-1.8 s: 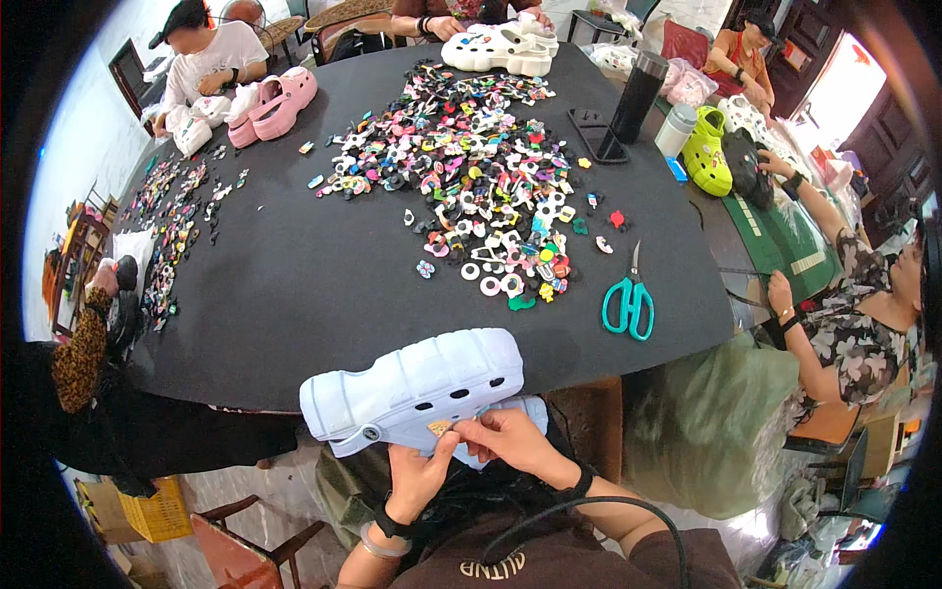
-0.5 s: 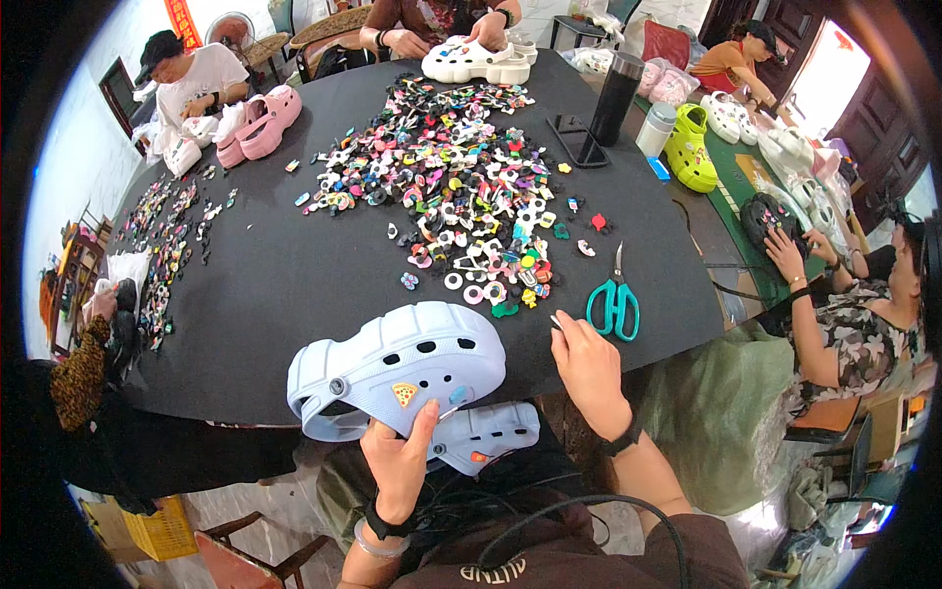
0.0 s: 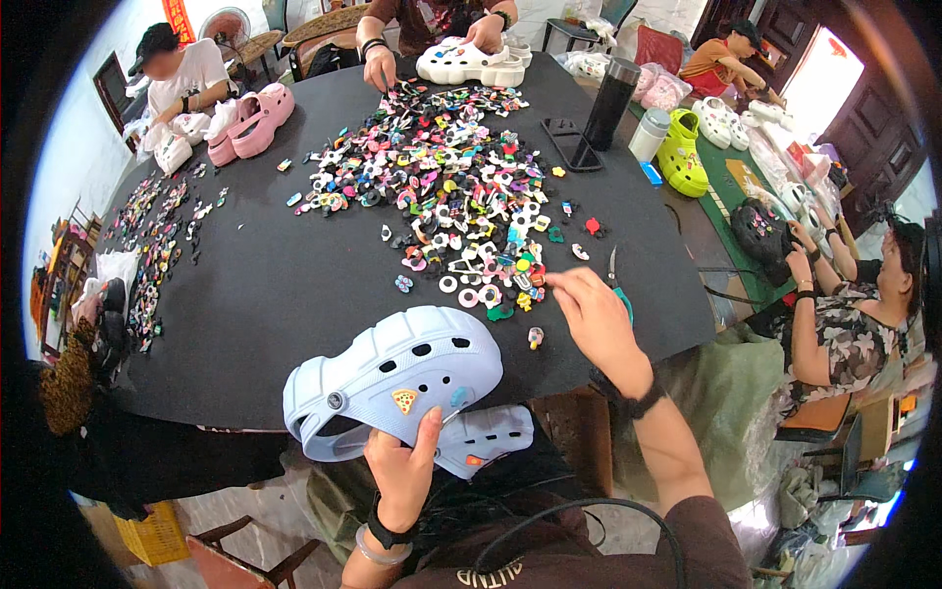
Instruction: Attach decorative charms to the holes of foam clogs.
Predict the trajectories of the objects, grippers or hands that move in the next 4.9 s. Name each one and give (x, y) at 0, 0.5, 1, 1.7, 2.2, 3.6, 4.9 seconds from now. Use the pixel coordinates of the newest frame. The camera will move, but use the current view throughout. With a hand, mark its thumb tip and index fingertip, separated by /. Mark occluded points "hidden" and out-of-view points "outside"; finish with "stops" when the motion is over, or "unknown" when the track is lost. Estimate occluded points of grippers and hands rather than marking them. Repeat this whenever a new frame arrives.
yellow fish charm: (524, 302) (524, 302) (529, 304) (536, 307) (518, 371) (450, 412) (444, 405)
left hand: (436, 415)/(418, 403) (443, 416)/(428, 406) (442, 415)/(425, 405) (411, 401)/(415, 419) (407, 402)/(405, 410) (437, 417)/(429, 413) (442, 419)/(425, 405)
right hand: (558, 293)/(551, 281) (543, 279)/(547, 258) (525, 309)/(520, 291) (540, 308)/(539, 295) (511, 381)/(507, 366) (456, 426)/(453, 410) (470, 383)/(481, 331)

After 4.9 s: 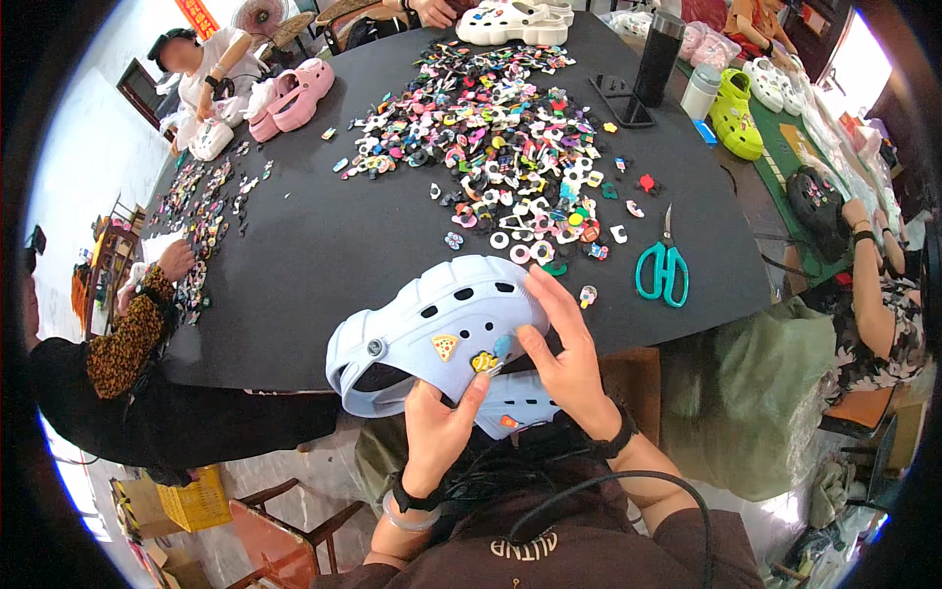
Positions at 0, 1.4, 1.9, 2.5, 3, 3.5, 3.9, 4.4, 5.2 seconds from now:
light blue foam clog: (439, 327) (435, 329) (439, 336) (441, 336) (440, 334) (444, 332) (444, 337) (441, 333) (384, 350)
light blue foam clog: (515, 403) (515, 403) (515, 403) (515, 403) (515, 403) (531, 395) (544, 390) (544, 389) (567, 393)
yellow fish charm: (484, 362) (483, 365) (487, 374) (489, 374) (492, 372) (501, 361) (506, 364) (502, 362) (368, 331)
left hand: (483, 377)/(467, 364) (490, 383)/(474, 362) (491, 394)/(476, 372) (495, 393)/(477, 373) (495, 394)/(476, 372) (501, 392)/(482, 366) (503, 393)/(483, 359) (492, 401)/(479, 376) (395, 370)/(406, 366)
right hand: (513, 341)/(525, 286) outside outside outside outside (523, 439)/(509, 429) (517, 434)/(495, 398) (503, 420)/(491, 392) (582, 422)/(559, 405)

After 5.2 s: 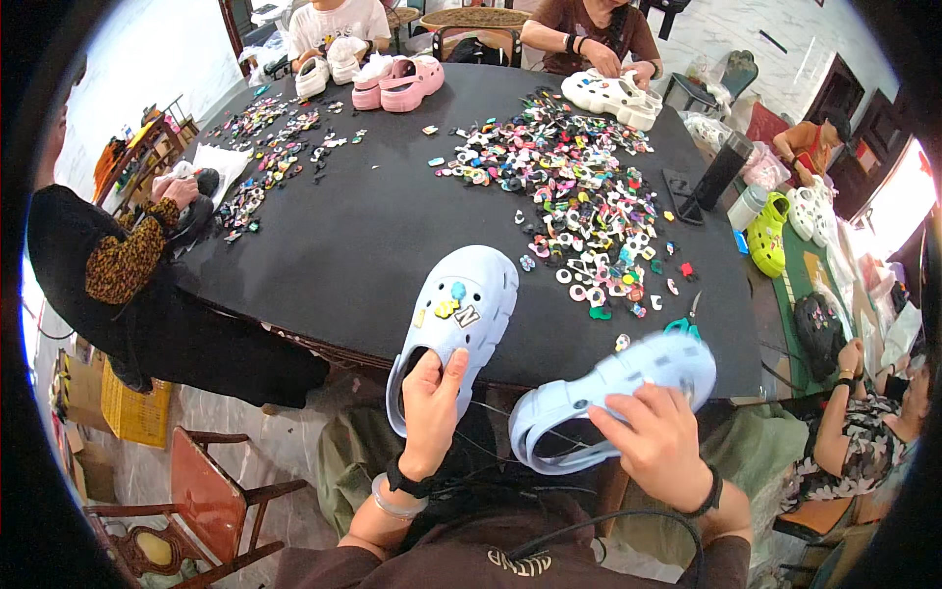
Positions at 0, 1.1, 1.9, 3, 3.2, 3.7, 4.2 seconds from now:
light blue foam clog: (453, 331) (436, 296) (499, 341) (499, 346) (495, 354) (495, 360) (496, 349)
light blue foam clog: (615, 401) (579, 359) (530, 418) (542, 412) stops
yellow fish charm: (446, 309) (427, 321) (526, 346) (529, 351) (521, 378) (521, 385) (526, 354)
black and white charm: hidden hidden hidden (606, 225) (579, 287) (576, 374) (551, 380)
left hand: (460, 351)/(466, 352) (434, 363)/(426, 352) (508, 383)/(480, 382) (506, 391)/(484, 387) (503, 412)/(497, 391) (506, 403)/(508, 395) (506, 361)/(497, 380)
right hand: (611, 434)/(598, 415) (540, 409)/(533, 393) (538, 441)/(540, 433) (590, 226)/(596, 225) (586, 291)/(580, 278) (576, 383)/(569, 365) (546, 389)/(554, 368)

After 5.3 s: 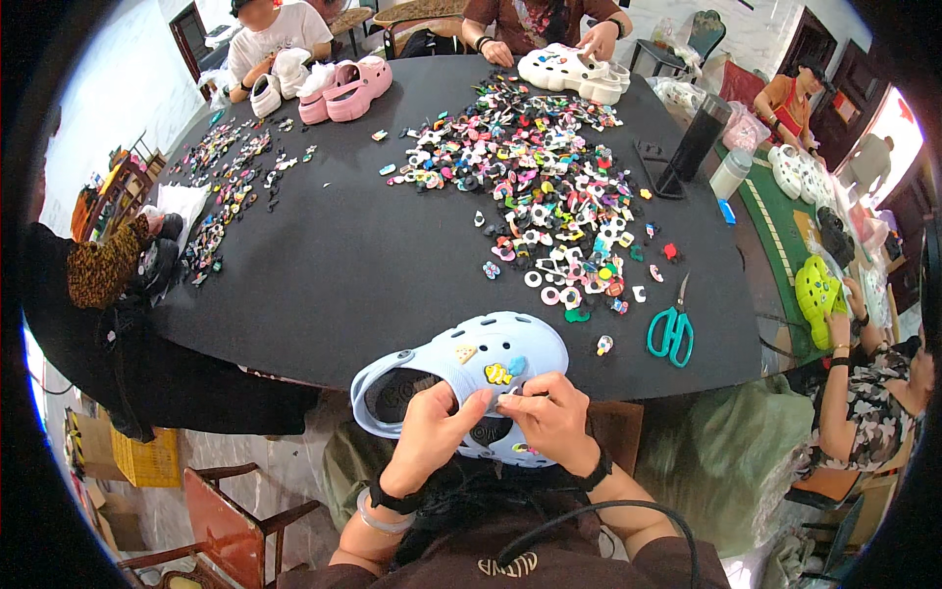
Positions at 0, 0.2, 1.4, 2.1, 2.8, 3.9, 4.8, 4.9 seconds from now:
yellow fish charm: (497, 374) (493, 387) (496, 398) (472, 395) (485, 366) stops
black and white charm: (505, 401) (499, 409) (496, 419) (518, 418) (539, 417) (490, 423) (516, 410) hidden
left hand: (483, 391)/(484, 387) (483, 407)/(488, 392) (493, 434)/(488, 421) (475, 438)/(469, 411) (473, 387)/(467, 386) (482, 417)/(466, 404) (486, 410)/(477, 392) (484, 408)/(475, 390)
right hand: (501, 407)/(505, 401) (504, 403)/(508, 373) (499, 410)/(508, 387) (481, 412)/(497, 388) (529, 423)/(532, 400) (483, 428)/(503, 412) (527, 422)/(538, 399) (541, 419)/(550, 397)

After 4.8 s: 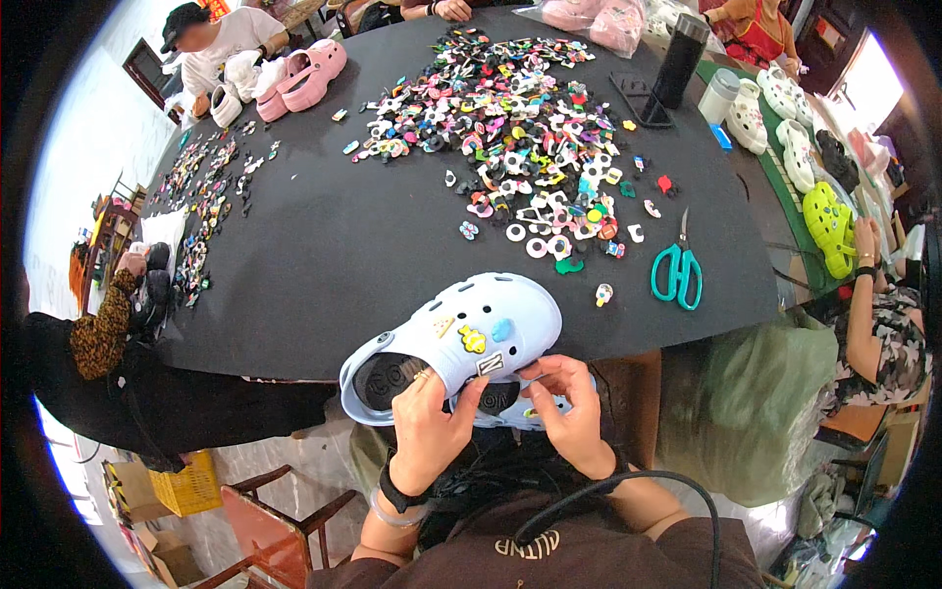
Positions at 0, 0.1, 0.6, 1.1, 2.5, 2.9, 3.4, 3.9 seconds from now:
light blue foam clog: (455, 342) (454, 341) (454, 339) (455, 338) (463, 367) (460, 360) (444, 342) (449, 321)
light blue foam clog: (518, 403) (518, 403) (518, 403) (518, 403) (567, 392) (560, 394) (596, 409) (563, 332)
yellow fish charm: (473, 339) (470, 339) (466, 333) (467, 336) (480, 403) (480, 388) (431, 348) (424, 305)
black and white charm: (518, 377) hidden hidden hidden hidden hidden hidden (473, 317)
left hand: (483, 383)/(470, 365) (481, 381)/(468, 363) (478, 386)/(456, 361) (473, 410)/(448, 369) (495, 436)/(483, 406) (489, 431)/(476, 404) (458, 402)/(447, 387) (481, 362)/(474, 337)
right hand: (532, 388)/(541, 362) (547, 383)/(554, 358) (567, 381)/(567, 366) (534, 396)/(530, 381) (522, 407)/(524, 420) (506, 438)/(497, 408) (601, 450)/(605, 433) (613, 396)/(598, 378)

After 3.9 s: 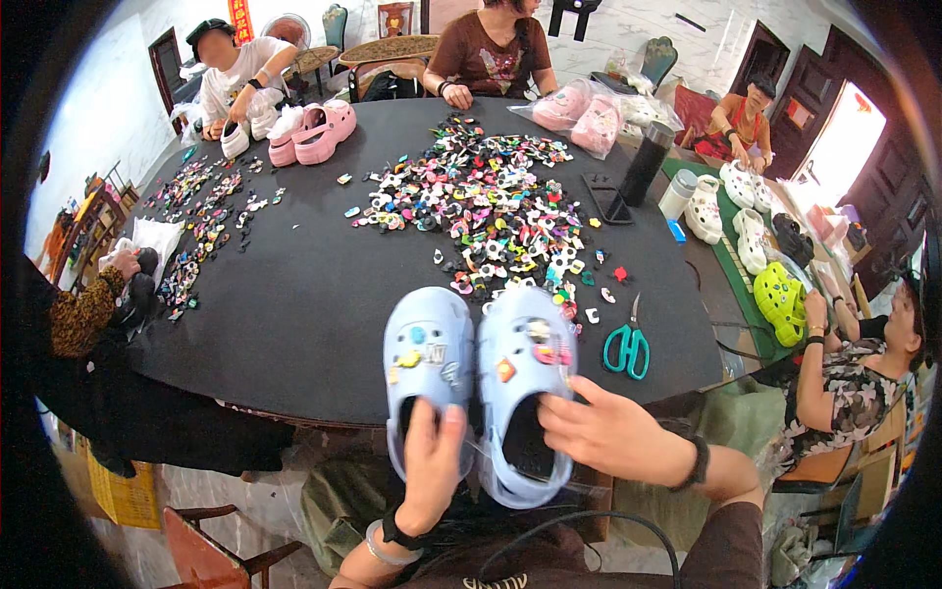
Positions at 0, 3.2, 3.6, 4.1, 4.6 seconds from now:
light blue foam clog: (430, 375) (612, 390) (610, 393) (605, 388) (620, 397)
light blue foam clog: (527, 390) (679, 406) (682, 401) stops
yellow fish charm: (409, 359) (651, 398) (663, 395) (660, 381) (679, 382)
left hand: (456, 412)/(449, 393) (304, 390)/(215, 342) (184, 426)/(128, 407) (160, 443)/(127, 436) (186, 447)/(168, 437)
right hand: (569, 444)/(557, 429) (626, 435)/(648, 413) (633, 435)/(650, 416) (640, 426)/(652, 409) (660, 428)/(668, 410)

